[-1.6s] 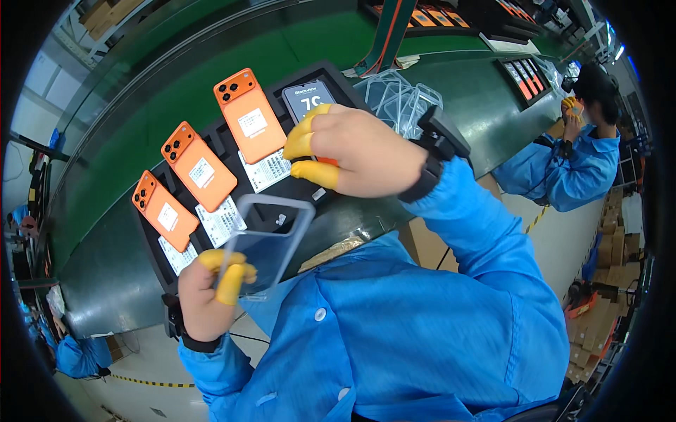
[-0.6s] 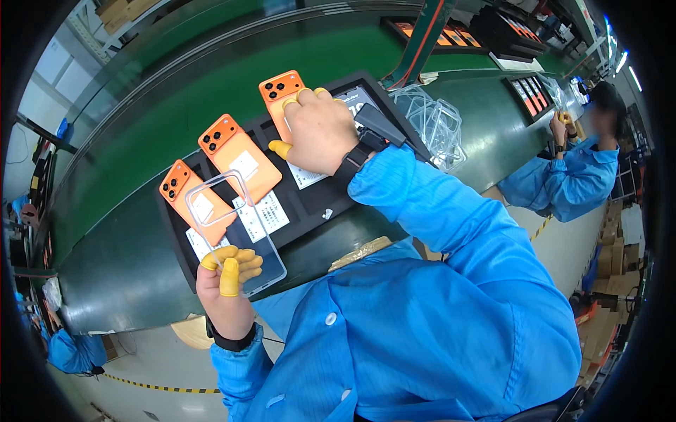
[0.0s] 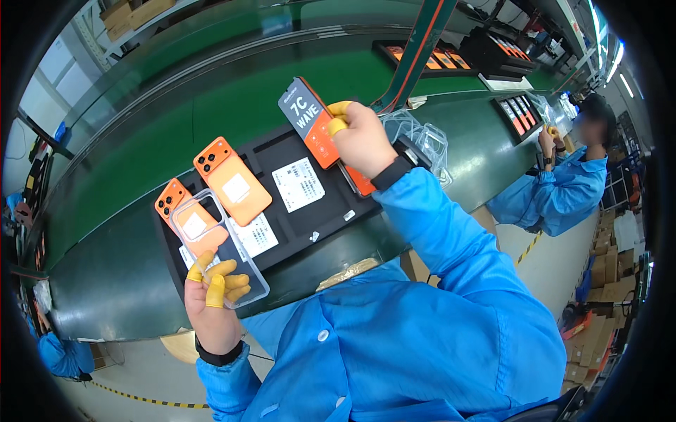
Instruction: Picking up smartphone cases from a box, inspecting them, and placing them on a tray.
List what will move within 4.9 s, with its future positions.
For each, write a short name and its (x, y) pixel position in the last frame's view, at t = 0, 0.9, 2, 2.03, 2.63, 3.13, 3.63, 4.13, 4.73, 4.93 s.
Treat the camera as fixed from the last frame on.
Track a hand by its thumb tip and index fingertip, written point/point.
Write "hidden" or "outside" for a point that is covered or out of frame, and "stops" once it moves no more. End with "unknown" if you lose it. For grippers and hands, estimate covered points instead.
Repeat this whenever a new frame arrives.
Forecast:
orange smartphone: (313, 122) (306, 205) (314, 238) (313, 237) (307, 245) (306, 243) (300, 241) (289, 245) (328, 276) (331, 278)
clear phone case: (220, 249) (278, 208) (297, 232) (297, 232) (293, 237) (291, 235) (291, 236) (284, 242) (323, 272) (326, 274)
left hand: (214, 275)/(211, 257) (299, 254)/(278, 209) (305, 269)/(288, 230) (307, 270)/(290, 230) (294, 272)/(282, 238) (291, 266)/(280, 235) (298, 276)/(281, 235) (275, 270)/(279, 245) (300, 289)/(307, 262) (315, 298)/(323, 273)
right hand: (330, 127)/(327, 114) (361, 204)/(339, 185) (369, 228)/(342, 213) (369, 229)/(342, 213) (360, 237)/(336, 221) (358, 235)/(335, 221) (353, 232)/(330, 218) (344, 241)/(325, 222) (330, 252)/(309, 233) (328, 251)/(314, 241)

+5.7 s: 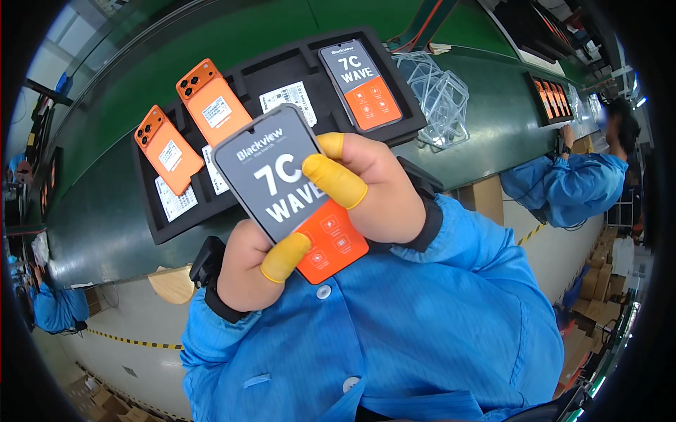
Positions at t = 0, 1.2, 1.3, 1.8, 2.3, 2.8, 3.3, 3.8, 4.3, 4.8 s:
orange smartphone: (292, 194) (254, 206) (255, 207) (260, 213) (229, 197) (232, 203) (227, 212) (227, 203) (241, 195) (269, 185)
clear phone case: (290, 192) (254, 204) (255, 205) (261, 211) (232, 196) (233, 201) (227, 210) (227, 201) (241, 195) (269, 185)
left hand: (303, 243)/(317, 218) (254, 225)/(261, 187) (239, 220)/(250, 186) (241, 222)/(261, 191) (211, 198)/(232, 170) (244, 212)/(230, 181) (247, 222)/(229, 197) (240, 210)/(230, 184) (217, 200)/(235, 171) (242, 191)/(248, 166)
right hand: (310, 171)/(295, 168) (327, 218)/(337, 220) (327, 227)/(349, 225) (335, 238)/(343, 243) (325, 245)/(318, 239) (304, 233)/(295, 220) (305, 235)/(293, 222) (301, 232)/(290, 223) (319, 200)/(306, 204) (343, 197)/(325, 196)

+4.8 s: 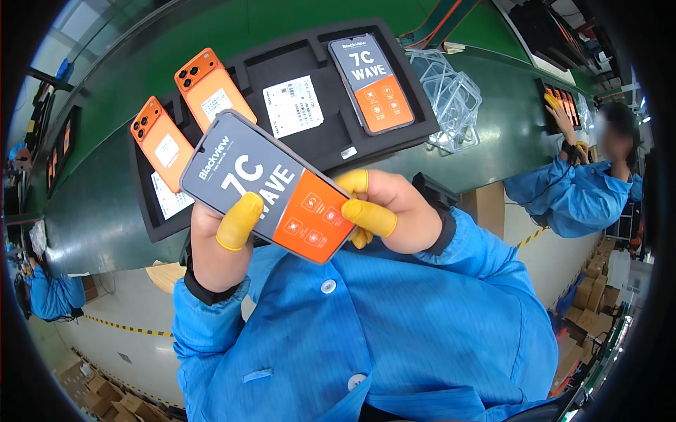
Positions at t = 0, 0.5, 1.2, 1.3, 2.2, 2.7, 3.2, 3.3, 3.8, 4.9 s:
orange smartphone: (269, 187) (284, 190) (369, 94) (335, 99) (296, 104) stops
clear phone case: (269, 187) (284, 190) (369, 94) (335, 99) (296, 104) stops
clear phone case: hidden hidden hidden hidden hidden (461, 108) (447, 94) (452, 90) (449, 54) (169, 234)
left hand: (241, 197)/(247, 169) (230, 186)/(241, 155) (155, 212)/(166, 179) (151, 216)/(160, 185) (144, 207)/(149, 182) (158, 204)/(162, 181) (181, 216)/(185, 193) (179, 217)/(183, 193) (178, 218)/(179, 183) (176, 259)/(170, 247)
right hand: (347, 205)/(328, 202) (359, 216)/(337, 206) (412, 122)/(397, 126) (382, 115)/(370, 125) (345, 156)/(340, 122) (445, 121)/(457, 124) (455, 108)/(459, 111) (463, 105)/(469, 108) (487, 94)/(492, 87) (216, 138)/(227, 106)

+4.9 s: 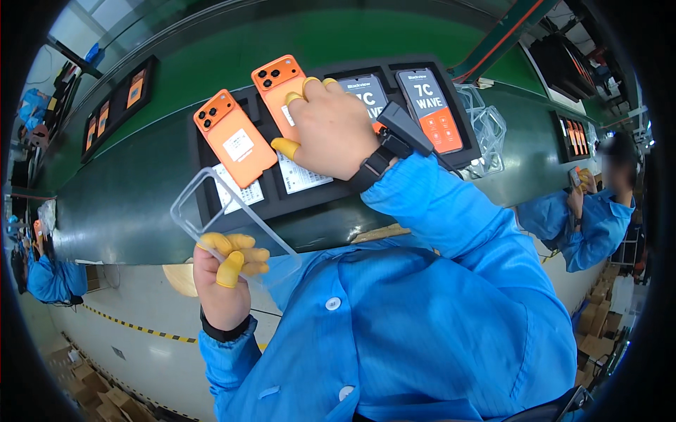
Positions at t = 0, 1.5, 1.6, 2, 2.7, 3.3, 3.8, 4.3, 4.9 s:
orange smartphone: (288, 103) (329, 163) (329, 163) (334, 173) (331, 188) (363, 224) (368, 229) (369, 234) (315, 211)
clear phone case: (235, 228) (304, 170) (304, 170) (316, 177) (329, 184) (360, 215) (368, 222) (369, 227) (320, 209)
left hand: (236, 255)/(230, 242) (313, 199)/(290, 154) (313, 200)/(290, 154) (325, 215)/(301, 158) (304, 202)/(303, 182) (329, 239)/(329, 203) (341, 242)/(344, 214) (346, 250)/(347, 222) (288, 230)/(298, 201)
right hand: (290, 142)/(305, 113) (392, 183)/(367, 164) (392, 183)/(366, 164) (394, 189)/(367, 171) (394, 206)/(375, 171) (373, 199)/(353, 189) (380, 205)/(364, 200) (375, 209)/(363, 199) (387, 237)/(377, 231)

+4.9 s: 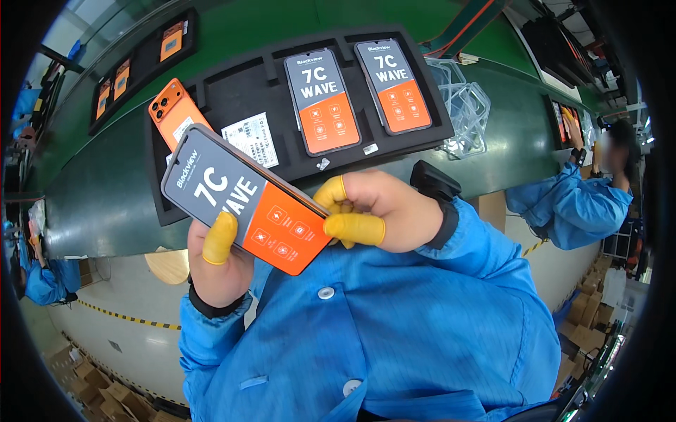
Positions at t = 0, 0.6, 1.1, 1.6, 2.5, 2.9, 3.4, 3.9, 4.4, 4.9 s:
orange smartphone: (246, 199) (250, 204) (243, 205) (253, 217) (234, 193) (235, 187) (242, 190) (271, 201) (261, 210) (250, 148)
clear phone case: (246, 197) (250, 202) (243, 203) (254, 216) (234, 191) (235, 186) (242, 190) (271, 201) (261, 210) (250, 148)
left hand: (221, 220)/(235, 189) (225, 230)/(237, 193) (230, 239)/(232, 204) (218, 230)/(238, 195) (209, 212)/(212, 175) (218, 217)/(234, 181) (240, 216)/(239, 182) (190, 203)/(209, 174) (198, 200)/(214, 179) (158, 181)/(184, 156)
right hand: (327, 227)/(320, 219) (331, 232)/(341, 235) (326, 234)/(335, 231) (332, 249)/(336, 253) (311, 222)/(318, 216) (305, 233)/(296, 222) (318, 226)/(300, 215) (330, 224)/(310, 224) (324, 234)/(320, 232) (287, 186)/(289, 201)

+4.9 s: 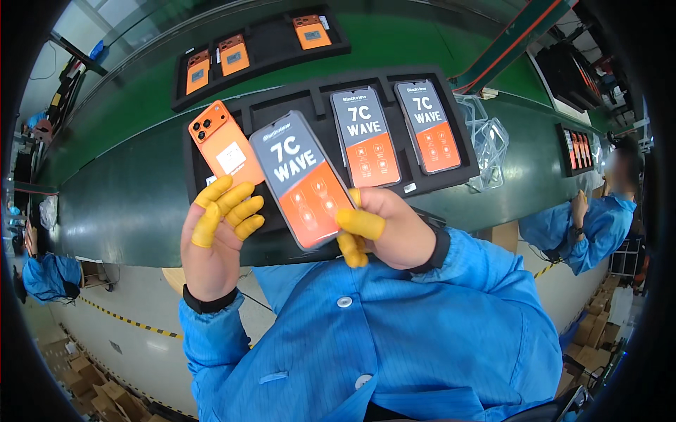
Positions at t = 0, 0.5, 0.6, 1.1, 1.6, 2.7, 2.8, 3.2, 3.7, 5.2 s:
orange smartphone: (303, 180) (295, 148) stops
orange smartphone: (227, 149) (227, 149) (227, 149) (231, 147) (230, 147) (193, 164) (188, 171) (207, 166) (272, 185) (316, 223)
clear phone case: (303, 180) (295, 148) stops
clear phone case: hidden hidden hidden hidden (500, 153) (505, 137) (514, 128) (493, 117) (332, 171) (324, 209)
left hand: (209, 204)/(232, 181) (210, 216)/(214, 196) (213, 211)/(214, 190) (239, 147)/(211, 128) (241, 139)/(205, 114) (182, 159)/(176, 160) (177, 164)/(174, 167) (177, 181)/(184, 160) (239, 213)/(243, 179) (232, 208)/(282, 177)
right hand: (338, 219)/(337, 232) (319, 198)/(323, 165) (316, 203)/(323, 164) (323, 234)/(309, 200) (500, 163)/(505, 168) (517, 155)/(519, 154) (524, 150)/(525, 148) (500, 148)/(500, 145) (358, 212)/(350, 182) (345, 254)/(329, 213)

